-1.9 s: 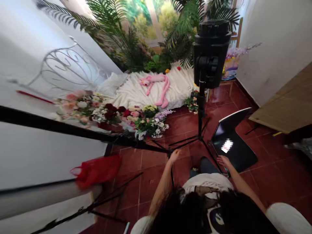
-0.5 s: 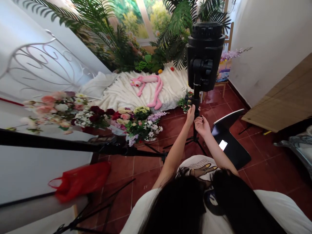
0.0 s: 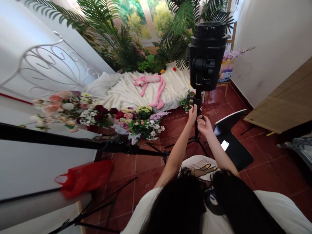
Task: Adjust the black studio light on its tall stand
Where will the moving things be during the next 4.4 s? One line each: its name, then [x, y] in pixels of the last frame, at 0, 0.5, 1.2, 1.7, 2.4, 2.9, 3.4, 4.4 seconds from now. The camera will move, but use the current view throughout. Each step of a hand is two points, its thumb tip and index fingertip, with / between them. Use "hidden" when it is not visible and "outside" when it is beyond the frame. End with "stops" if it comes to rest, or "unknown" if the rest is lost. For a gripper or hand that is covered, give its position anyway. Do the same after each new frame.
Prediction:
black boxy studio light on stand: [201, 78] [201, 78] [201, 77] [201, 79] [202, 61] [202, 54] stops
right hand: [201, 116]/[203, 115] [198, 115]/[200, 119] [205, 116]/[207, 115] [189, 102]/[194, 98] [189, 86]/[194, 85] [186, 77]/[192, 76] [204, 94]/[207, 85] [201, 115]/[203, 118]

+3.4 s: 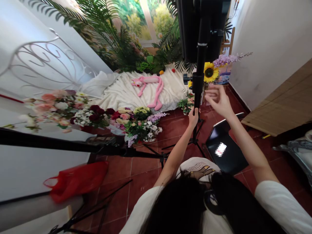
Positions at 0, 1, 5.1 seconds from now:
black boxy studio light on stand: [201, 57] [201, 56] [193, 114]
black round studio light on stand: [63, 144] [63, 144] [13, 135]
right hand: [203, 98]/[206, 89] [199, 118]/[201, 120] [119, 142]/[120, 140]

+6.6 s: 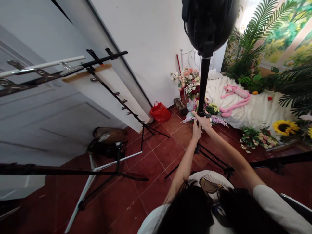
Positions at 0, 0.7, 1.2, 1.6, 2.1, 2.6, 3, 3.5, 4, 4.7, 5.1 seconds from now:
black boxy studio light on stand: [283, 161] [283, 161] [283, 161] [283, 161] [283, 161] [283, 161] [283, 161] [283, 161] [283, 161] outside outside
black round studio light on stand: [204, 81] [204, 71] [205, 70] [206, 70] [205, 72] [204, 73] [205, 72] [205, 74] [221, 73] [238, 87] [238, 87]

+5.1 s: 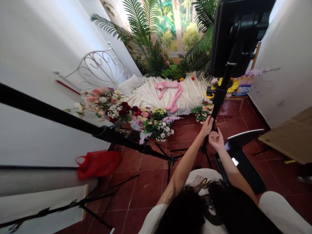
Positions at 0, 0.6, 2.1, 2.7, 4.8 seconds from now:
black boxy studio light on stand: [229, 68] [227, 70] [227, 69] [217, 93] [215, 93]
left hand: [212, 118]/[216, 120] [212, 117]/[215, 120] [213, 117]/[215, 119] [203, 114]/[212, 114] [205, 116]/[213, 121]
right hand: [215, 127]/[218, 135] [215, 127]/[218, 135] [209, 93]/[215, 88] [205, 114]/[210, 110] [215, 126]/[212, 134]

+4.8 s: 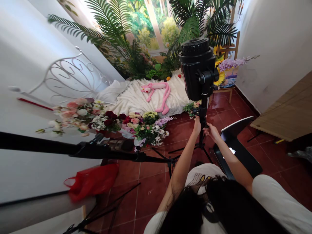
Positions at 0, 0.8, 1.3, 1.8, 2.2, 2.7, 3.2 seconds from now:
black round studio light on stand: [51, 146] [51, 146] [51, 146] [51, 146] [51, 146] [51, 146] [24, 123]
left hand: [196, 112]/[205, 116] [195, 112]/[204, 115] [196, 113]/[204, 115] [197, 118]/[201, 118] [179, 150]/[181, 154] [126, 163]/[131, 158] [125, 156]/[131, 150]
right hand: [207, 121]/[206, 129] [202, 127]/[208, 129] [200, 127]/[209, 133] [204, 123]/[208, 134] [189, 136]/[191, 142] [154, 150]/[161, 152] [133, 146]/[144, 149]

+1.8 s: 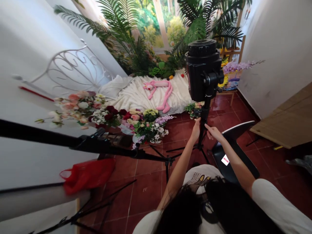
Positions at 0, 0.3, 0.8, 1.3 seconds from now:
black round studio light on stand: [54, 138] [54, 138] [54, 138] [43, 107]
left hand: [198, 119]/[203, 119] [178, 149]/[179, 153] [125, 159]/[130, 154] [124, 152]/[131, 146]
right hand: [205, 124]/[208, 136] [190, 136]/[191, 143] [154, 148]/[160, 150] [133, 142]/[144, 147]

